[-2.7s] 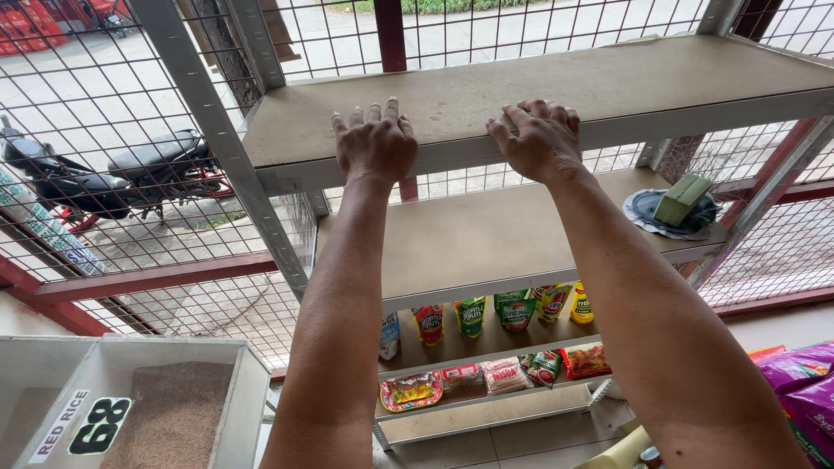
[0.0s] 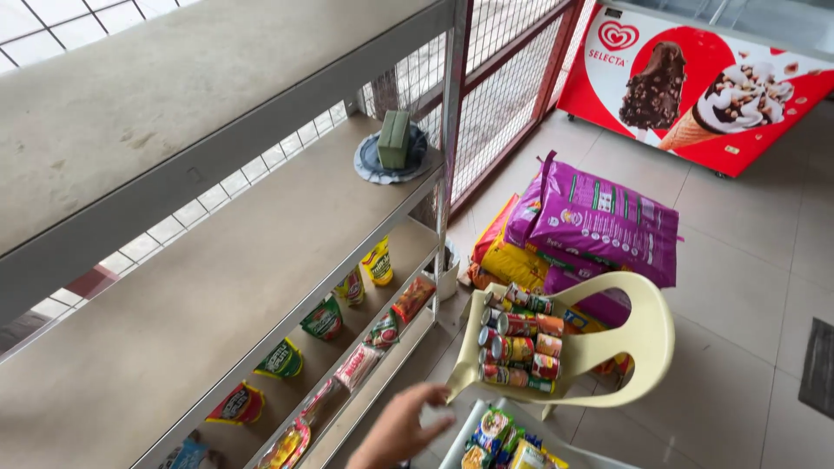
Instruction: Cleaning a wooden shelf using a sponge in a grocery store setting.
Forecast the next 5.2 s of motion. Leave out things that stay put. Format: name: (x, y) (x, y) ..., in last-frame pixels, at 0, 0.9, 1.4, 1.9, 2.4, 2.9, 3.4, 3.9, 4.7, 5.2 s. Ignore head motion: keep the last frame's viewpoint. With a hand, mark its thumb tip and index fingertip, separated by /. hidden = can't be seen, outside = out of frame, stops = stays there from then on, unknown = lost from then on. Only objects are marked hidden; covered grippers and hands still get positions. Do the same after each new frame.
green rectangular sponge: (395, 139) (425, 146) (395, 148) (276, 281) outside outside outside outside outside outside
round blue-gray rag with white edging: (392, 156) (425, 165) (419, 178) (324, 288) (234, 408) (163, 380) (116, 407) (151, 393) stops
left hand: (453, 420)/(450, 393) (435, 178)/(410, 159) (406, 179)/(397, 168) (305, 304)/(281, 295) outside/(213, 455) outside outside (70, 451)/(42, 438) (80, 451)/(35, 433) (88, 449)/(45, 432)

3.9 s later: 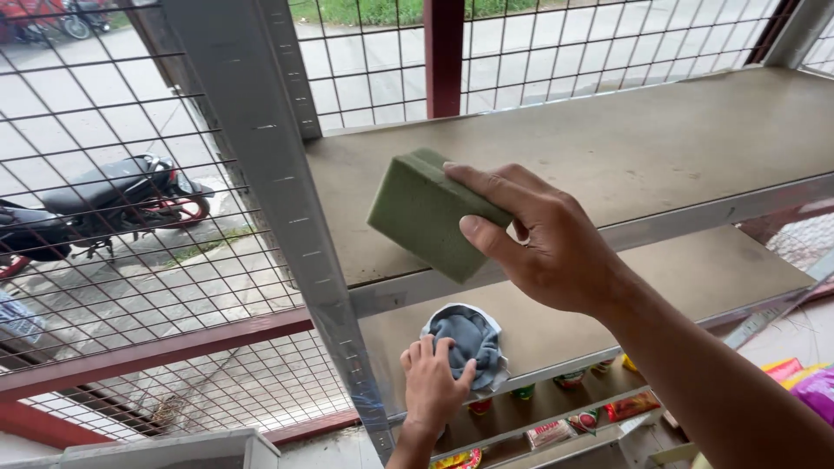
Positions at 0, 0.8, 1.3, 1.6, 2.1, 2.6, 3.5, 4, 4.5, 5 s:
green rectangular sponge: (437, 215) (445, 210) (439, 213) (536, 169) (479, 194) (498, 201) (603, 147) (604, 161) (520, 172) (391, 223)
left hand: (472, 365)/(451, 345) (465, 368)/(442, 339) (465, 369)/(442, 341) (467, 371)/(443, 341) (469, 369)/(442, 345) (479, 372)/(450, 343) (497, 373)/(453, 340) (473, 352)/(453, 358) stops
right hand: (474, 227)/(458, 166) (472, 230)/(458, 168) (462, 230)/(453, 164) (546, 189)/(553, 135) (494, 210)/(489, 156) (518, 214)/(504, 157) (620, 168)/(609, 116) (618, 174)/(616, 130) (535, 191)/(515, 137) (419, 216)/(390, 178)

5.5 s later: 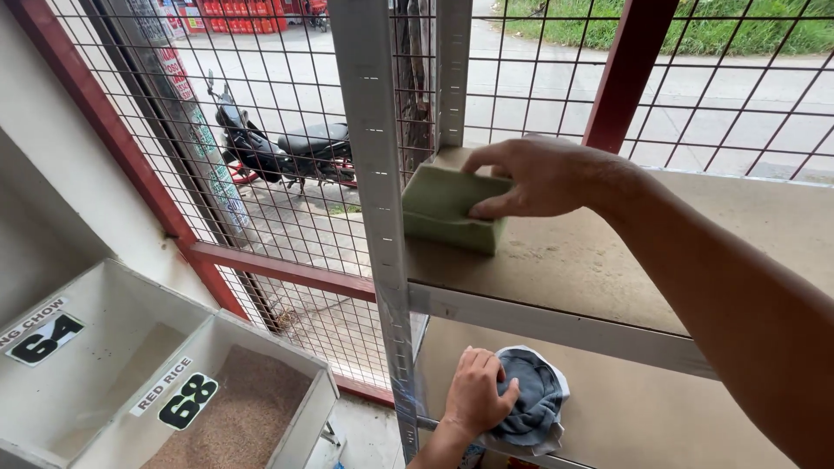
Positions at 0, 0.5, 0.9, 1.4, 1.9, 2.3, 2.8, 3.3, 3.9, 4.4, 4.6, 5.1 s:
green rectangular sponge: (455, 208) (465, 194) (466, 191) (477, 192) (445, 185) (554, 170) (503, 164) (549, 118) (514, 144) (557, 163) (586, 151) (633, 159)
right hand: (468, 219)/(467, 181) (477, 201)/(483, 165) (476, 197)/(487, 168) (485, 202)/(502, 171) (460, 186)/(469, 156) (549, 168)/(581, 164) (497, 166)/(524, 134) (545, 130)/(574, 105) (503, 144)/(538, 146) (545, 157)/(565, 127) (575, 150)/(603, 122) (609, 167)/(642, 146)

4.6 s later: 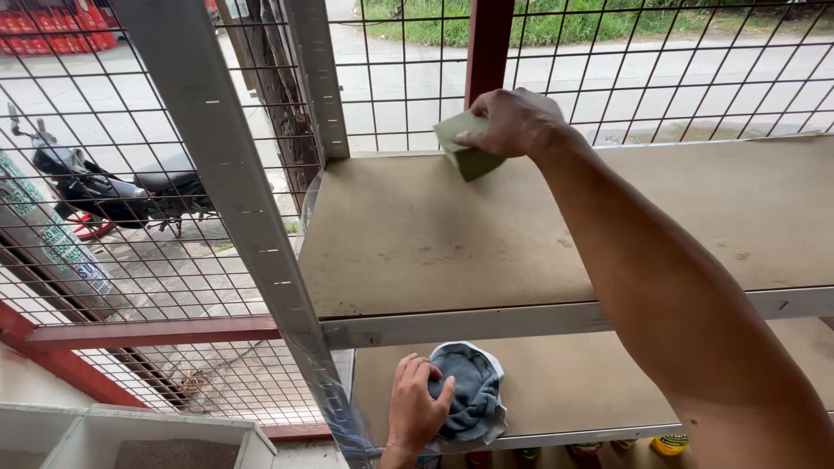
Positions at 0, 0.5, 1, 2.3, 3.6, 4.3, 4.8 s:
green rectangular sponge: (469, 146) (509, 148) (526, 153) (486, 129) (464, 165) (493, 176) (436, 178)
right hand: (459, 149)/(478, 119) (491, 160)/(514, 137) (511, 155)/(539, 135) (489, 147)/(512, 115) (716, 333)/(725, 338) (708, 347)/(716, 346) (692, 360)/(704, 355)

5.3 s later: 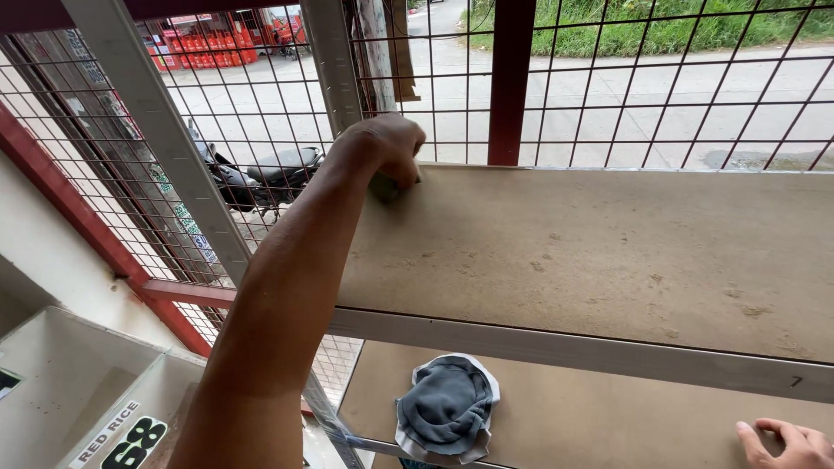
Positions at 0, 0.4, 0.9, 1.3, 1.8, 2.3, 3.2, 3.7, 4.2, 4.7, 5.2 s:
green rectangular sponge: (390, 180) (460, 139) (492, 157) (495, 169) (615, 182) (566, 166) (631, 159) (650, 155) (635, 143) (657, 153) (610, 170)
left hand: (402, 180)/(406, 167) (463, 174)/(466, 128) (493, 191)/(488, 147) (511, 177)/(504, 146) (632, 193)/(624, 161) (576, 172)/(573, 128) (639, 185)/(642, 134) (640, 171)/(658, 136) (629, 167)/(648, 131) (652, 185)/(671, 150) (619, 198)/(624, 148)
right hand: (744, 428)/(765, 429) (744, 447)/(765, 435) (745, 436)/(765, 433) (755, 433)/(769, 432) (765, 431)/(780, 431) (776, 434)/(784, 435) (782, 431)/(781, 437) stops

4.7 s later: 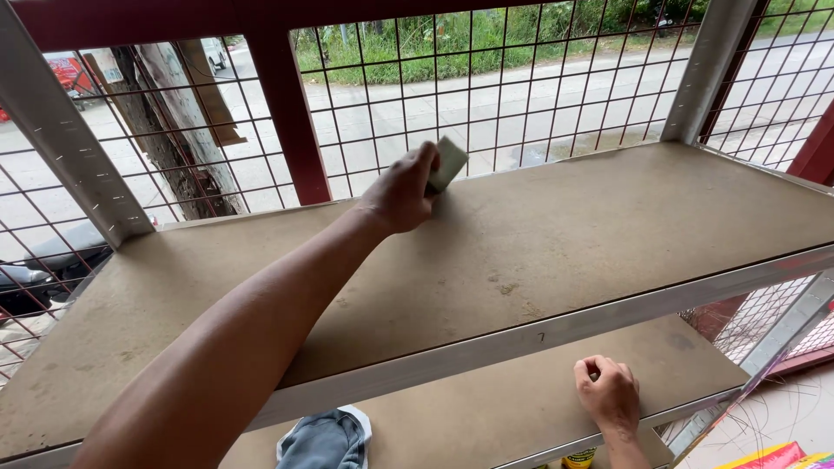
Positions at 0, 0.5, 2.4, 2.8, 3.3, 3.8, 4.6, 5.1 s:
green rectangular sponge: (442, 167) (406, 192) (332, 336) (264, 243) (364, 251) (360, 258) (417, 206) (374, 177)
left hand: (438, 198)/(442, 167) (404, 220)/(395, 174) (321, 325)/(321, 288) (253, 278)/(253, 226) (350, 290)/(354, 245) (345, 280)/(354, 243) (407, 222)/(419, 193) (363, 199)/(364, 165)

